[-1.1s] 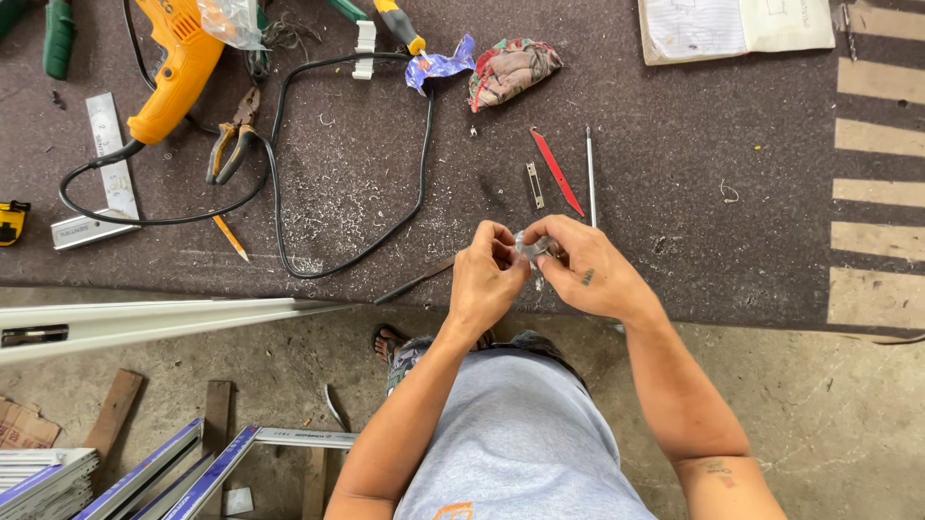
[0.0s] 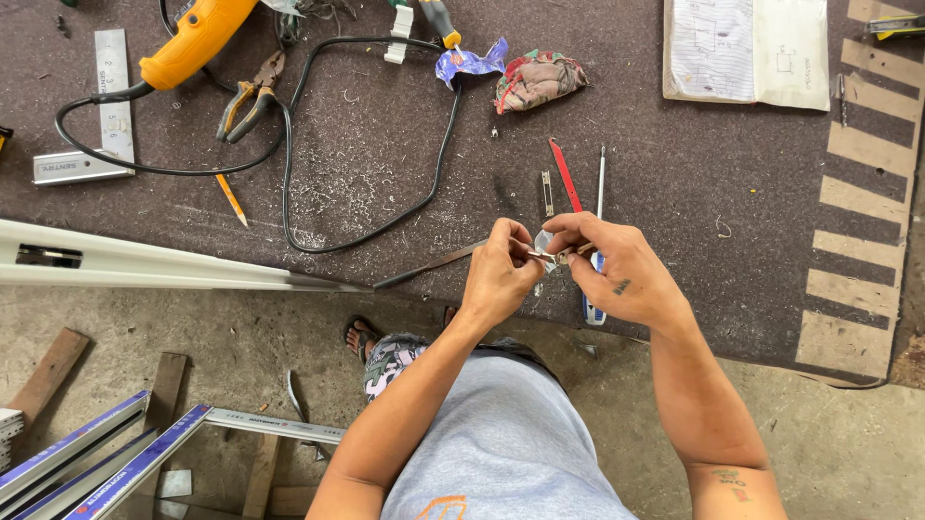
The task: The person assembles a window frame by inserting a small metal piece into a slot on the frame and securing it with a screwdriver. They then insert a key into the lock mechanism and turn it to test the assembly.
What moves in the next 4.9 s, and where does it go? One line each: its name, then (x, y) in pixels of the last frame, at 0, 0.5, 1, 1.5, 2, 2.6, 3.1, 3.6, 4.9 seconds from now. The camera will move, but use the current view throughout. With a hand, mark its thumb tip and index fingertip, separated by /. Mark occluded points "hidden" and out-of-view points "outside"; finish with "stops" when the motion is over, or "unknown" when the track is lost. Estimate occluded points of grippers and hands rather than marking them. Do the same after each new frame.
small clear plastic bag: (542, 248) (541, 245) (544, 242) (537, 243) (530, 239) (530, 239) (526, 254) (529, 247) (520, 234)
small metal latch piece: (546, 194) (546, 194) (546, 194) (546, 194) (565, 249) hidden hidden hidden hidden
left hand: (538, 258)/(527, 242) (535, 252)/(523, 242) (541, 252)/(529, 243) (536, 250)/(520, 240) (531, 248)/(513, 236) (529, 245)/(511, 232) (522, 233)/(523, 225) (524, 234)/(525, 226) (511, 235)/(511, 227)
right hand: (575, 257)/(552, 224) (587, 252)/(568, 226) (567, 248)/(554, 223) (548, 203)/(558, 179) (570, 256)/(564, 238) (532, 271)/(545, 228) (543, 249)/(542, 226) (552, 235)/(546, 231) (539, 220)/(541, 220)

